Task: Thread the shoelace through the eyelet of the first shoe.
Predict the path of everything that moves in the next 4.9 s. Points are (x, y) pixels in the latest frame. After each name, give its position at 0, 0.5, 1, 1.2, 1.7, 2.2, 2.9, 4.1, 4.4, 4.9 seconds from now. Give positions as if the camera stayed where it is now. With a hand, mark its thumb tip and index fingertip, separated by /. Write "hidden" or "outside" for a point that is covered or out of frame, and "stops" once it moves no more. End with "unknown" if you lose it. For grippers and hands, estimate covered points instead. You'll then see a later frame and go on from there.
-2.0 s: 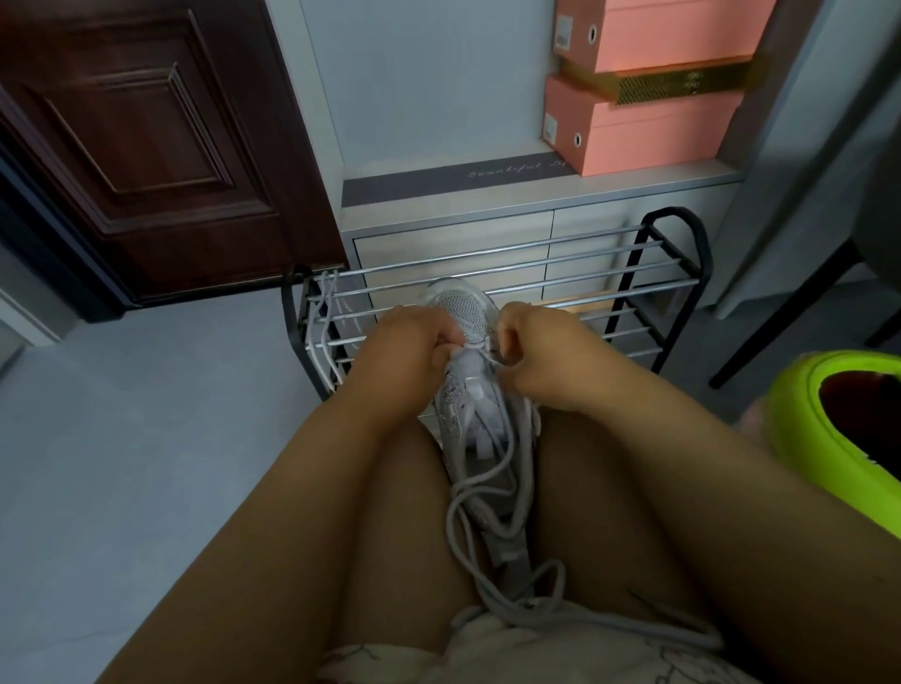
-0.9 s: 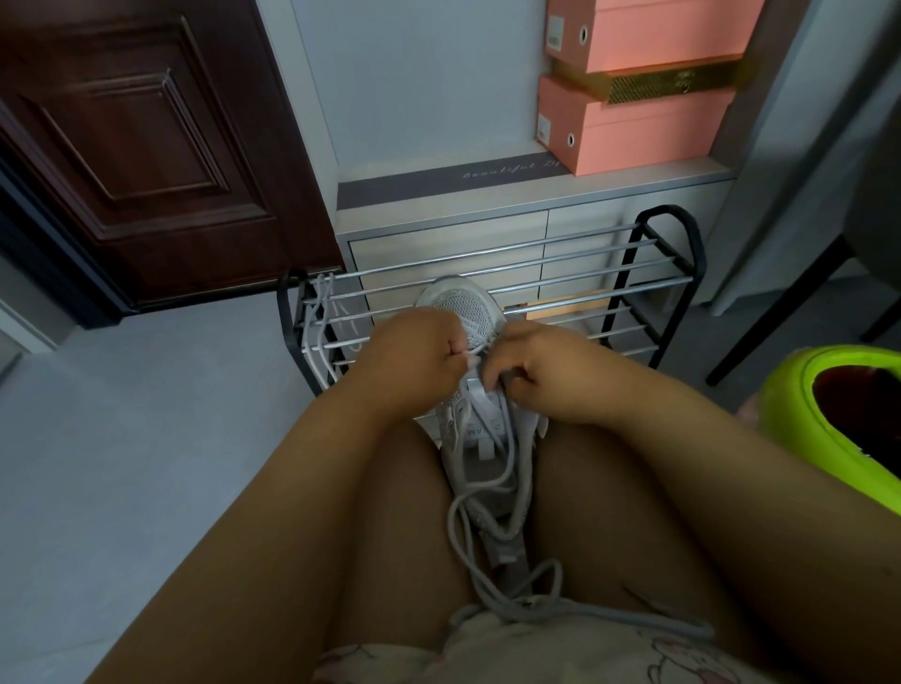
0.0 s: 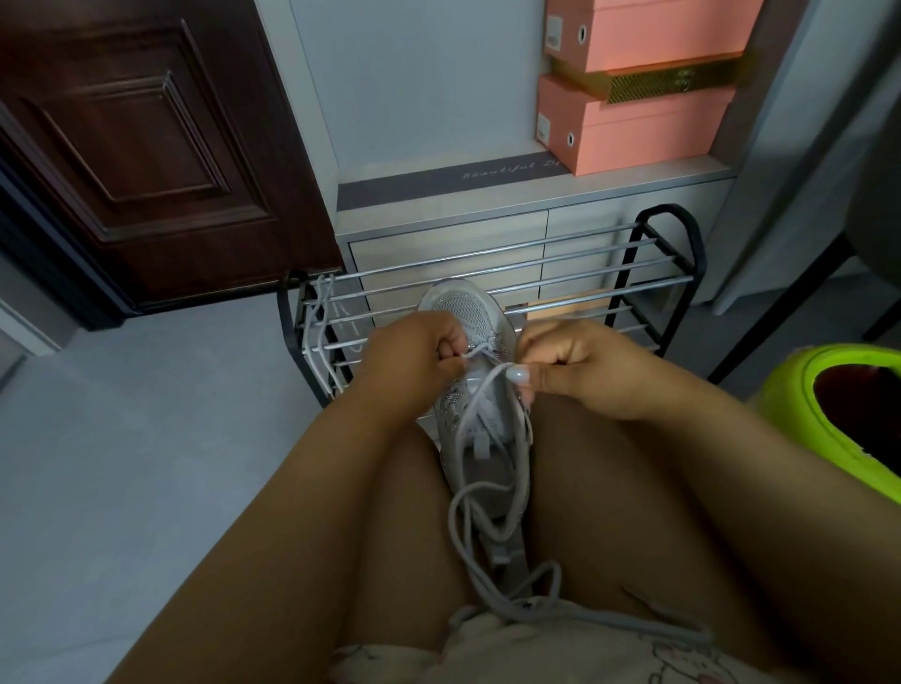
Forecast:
gray sneaker: (479, 416) (472, 410) (465, 412) (457, 405) (475, 411) (474, 410) (480, 412) (467, 429) (467, 432) (473, 413)
gray shoelace: (465, 444) (456, 454) (454, 456) (451, 489) (459, 458) (463, 464) (485, 454) stops
left hand: (466, 363)/(464, 358) (470, 364)/(454, 359) (457, 353)/(456, 360) (475, 355)/(463, 361) (472, 366)/(473, 352) (461, 363)/(460, 348) (473, 355)/(424, 386) (423, 377)/(430, 391) stops
right hand: (506, 376)/(515, 401) (479, 438)/(491, 462) (470, 454)/(490, 449) (449, 482)/(470, 487) (477, 460)/(468, 464) (490, 471)/(494, 482) (470, 356)/(502, 363) (460, 398)/(452, 400) (455, 419)/(458, 417) (463, 364)/(465, 346)

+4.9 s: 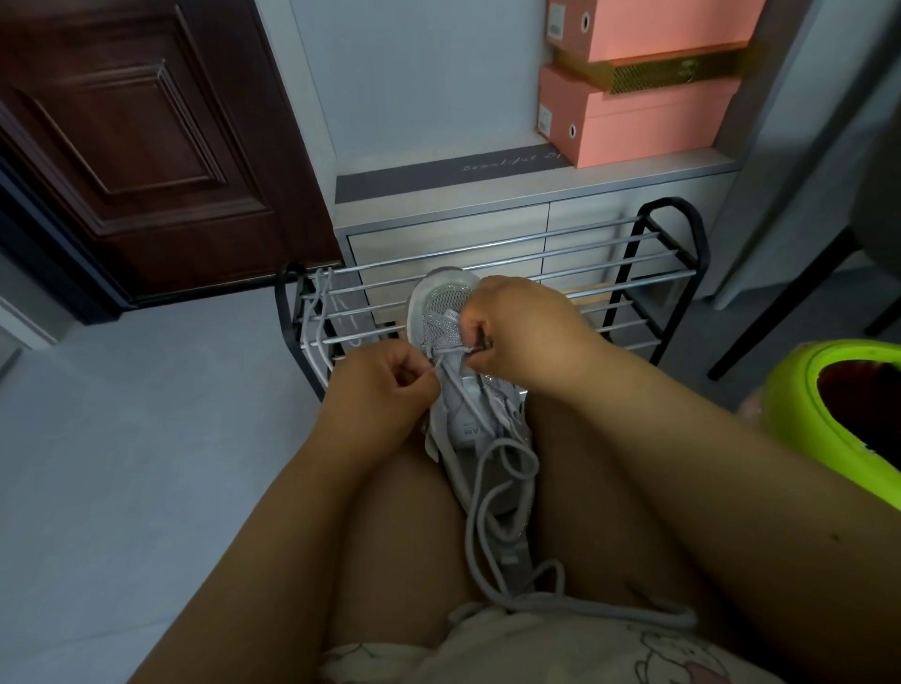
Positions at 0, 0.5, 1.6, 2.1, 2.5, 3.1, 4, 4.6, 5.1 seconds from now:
gray sneaker: (474, 409) (478, 410) (474, 412) (471, 407) (471, 407) (471, 407) (490, 411) (480, 356) (502, 392)
gray shoelace: (489, 446) (485, 444) (485, 447) (565, 361) (498, 249) (532, 312) (495, 425) (498, 309) (509, 335)
left hand: (429, 374)/(432, 386) (446, 389)/(465, 370) (448, 385)/(450, 395) (405, 250)/(414, 248) (320, 211)/(318, 204) (516, 334)/(531, 351) (466, 357)/(486, 368) (492, 368)/(486, 388) (492, 389)/(516, 373)
right hand: (464, 359)/(466, 341) (466, 341)/(452, 337) (458, 355)/(458, 335) (552, 263)/(563, 288) (637, 271)/(641, 296) (541, 273)/(528, 268) (468, 319)/(499, 332) (471, 318)/(499, 326) (499, 352)/(516, 318)

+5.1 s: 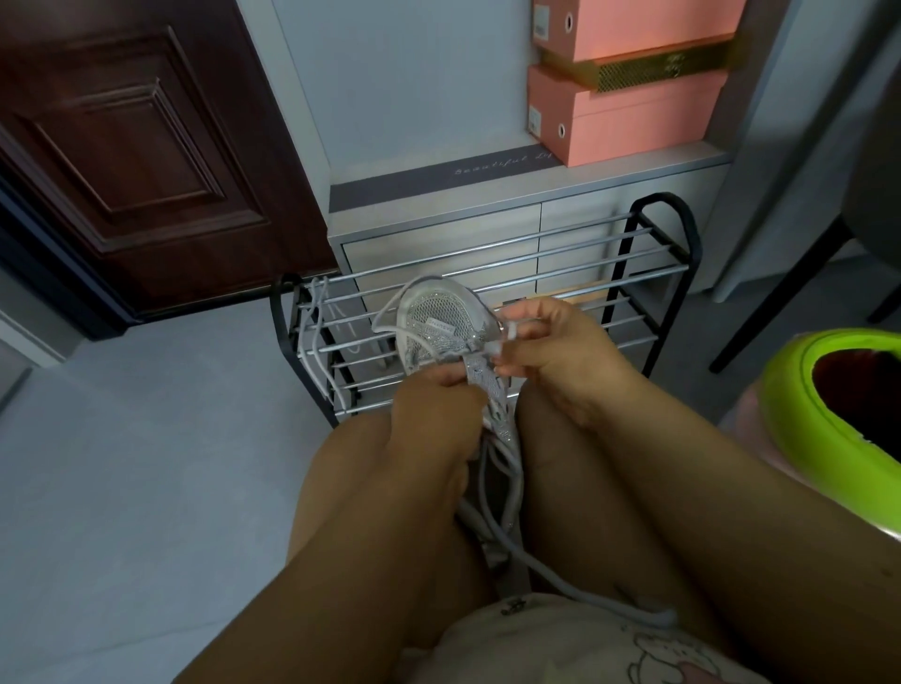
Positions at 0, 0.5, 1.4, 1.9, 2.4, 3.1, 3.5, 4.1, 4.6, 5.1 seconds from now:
gray sneaker: (489, 395) (488, 402) (468, 409) (484, 413) (466, 415) (466, 415) (466, 415) (461, 413) (468, 401) (460, 413)
gray shoelace: (496, 338) (496, 337) (469, 362) (470, 364) (489, 358) (489, 361) (481, 370) (419, 383) (483, 429) (499, 335)
left hand: (481, 393)/(503, 375) (485, 396)/(508, 374) (433, 356)/(428, 373) (488, 381)/(454, 399) (453, 384)/(449, 405) (441, 365)/(425, 385) (414, 406)/(403, 425) (230, 421)/(206, 443) (488, 434)/(494, 420) (350, 313)/(347, 342)
right hand: (487, 355)/(502, 321) (488, 363)/(484, 332) (472, 384)/(481, 320) (478, 350)/(486, 322) (526, 276)/(533, 253) (516, 273)/(507, 263) (529, 296)/(528, 285) (497, 433)/(518, 425) (494, 438)/(484, 379) (534, 266)/(523, 264)

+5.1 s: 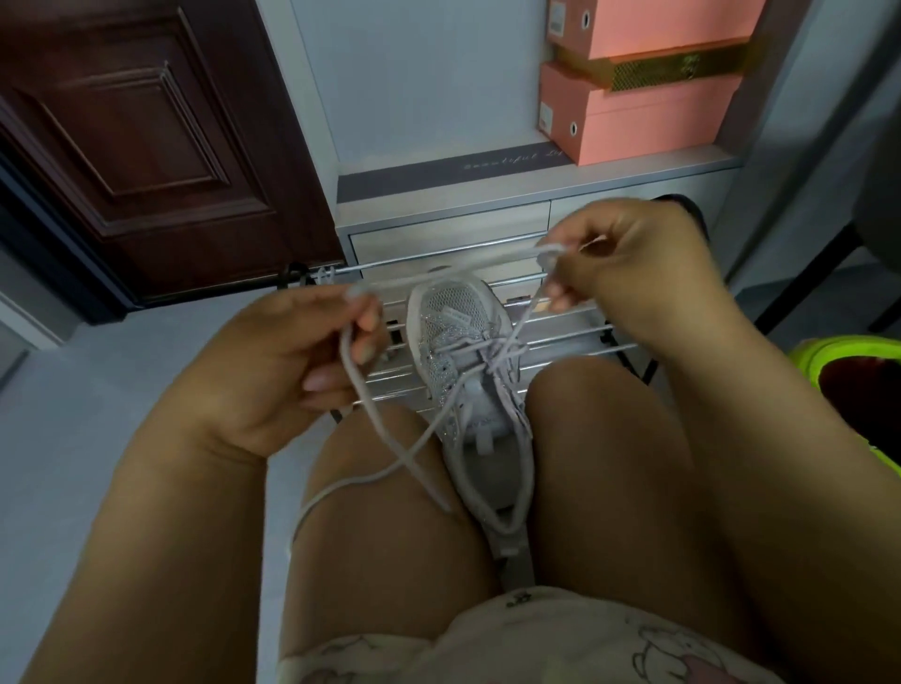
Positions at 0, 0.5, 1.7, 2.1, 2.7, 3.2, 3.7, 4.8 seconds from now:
gray sneaker: (477, 406) (477, 406) (455, 404) (454, 406) (477, 417) (477, 404) stops
gray shoelace: (518, 327) (514, 331) (431, 361) (433, 361) (445, 369) (475, 376) (495, 404) (509, 334)
left hand: (372, 299)/(367, 328) (294, 308)/(308, 322) (423, 357)/(429, 362) (430, 346)/(439, 363) (468, 409)/(464, 398) (431, 403)/(436, 381) (415, 394)/(424, 376) (444, 383)/(431, 344)
right hand: (553, 260)/(543, 258) (572, 257)/(577, 249) (458, 379)/(438, 356) (444, 365)/(433, 359) (481, 394)/(460, 392) (511, 395)/(513, 384) (577, 477)/(599, 472) (629, 211)/(622, 253)

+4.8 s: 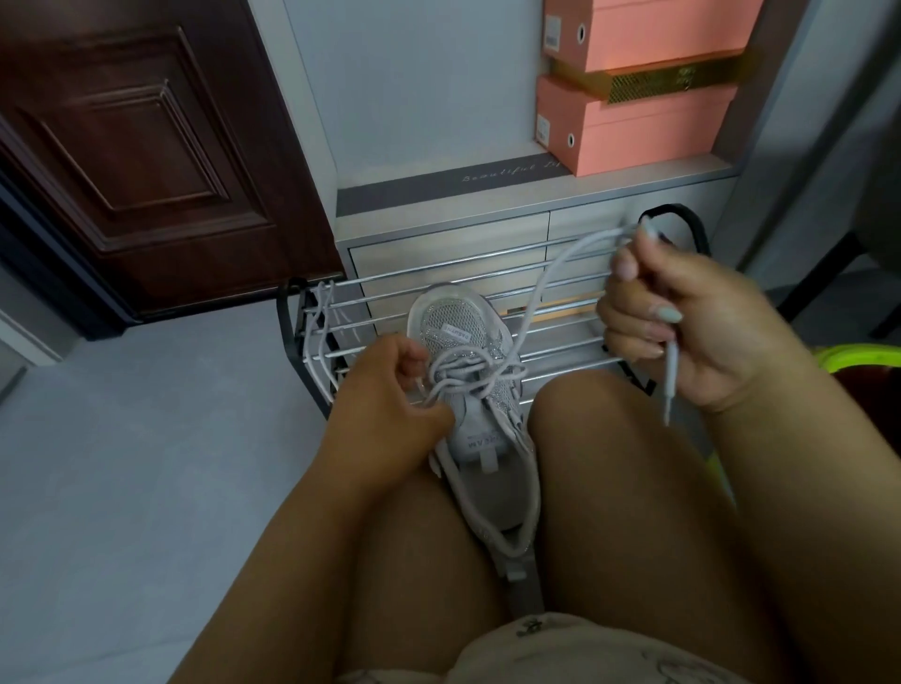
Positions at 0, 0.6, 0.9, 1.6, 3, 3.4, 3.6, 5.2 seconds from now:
gray sneaker: (479, 423) (519, 471) (508, 431) (506, 429) (505, 425) (507, 429) (506, 428) (486, 427)
gray shoelace: (514, 353) (468, 341) (468, 346) (466, 364) (464, 360) (463, 364) (460, 363) (483, 386)
left hand: (447, 402)/(433, 361) (529, 390)/(545, 419) (497, 377)/(492, 407) (501, 434)/(512, 405) (484, 414)/(500, 401) (491, 417)/(505, 403) (487, 416)/(502, 408) (428, 419)/(423, 410)
right hand: (634, 227)/(628, 270) (513, 315)/(509, 342) (513, 341)/(520, 354) (516, 395)/(514, 387) (513, 383)/(514, 378) (504, 394)/(502, 391) (497, 392)/(500, 388) (532, 422)/(516, 366)

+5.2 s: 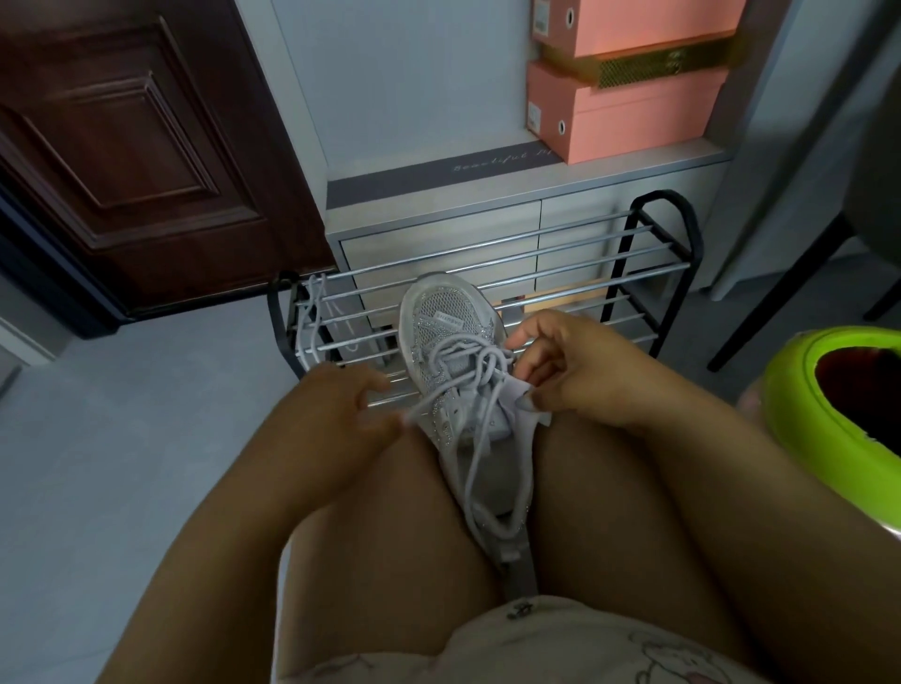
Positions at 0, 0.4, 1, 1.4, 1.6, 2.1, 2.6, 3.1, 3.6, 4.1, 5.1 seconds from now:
gray sneaker: (476, 415) (473, 415) (472, 415) (463, 459) (451, 459) (442, 412) (451, 409) (443, 409) (442, 414) stops
gray shoelace: (472, 374) (436, 359) (421, 381) (398, 372) (389, 362) (423, 385) (430, 387) (428, 367) (430, 366) (430, 366) (430, 358)
left hand: (417, 407)/(412, 399) (226, 309)/(275, 325) (254, 286)/(257, 281) (318, 296)/(336, 288) (311, 301)/(328, 295) (400, 379)/(398, 384) (422, 385)/(419, 376) (419, 380)/(415, 377) (423, 380)/(421, 376) (426, 385)/(427, 382) (419, 405)/(429, 388)
right hand: (521, 409)/(504, 354) (519, 408)/(496, 360) (517, 409)/(492, 367) (405, 415)/(408, 355) (402, 396)/(424, 417) (418, 403)/(436, 356) (436, 406)/(468, 374) (425, 428)/(448, 378) (449, 406)/(452, 364) (472, 409)/(451, 370) (455, 393)/(441, 383)

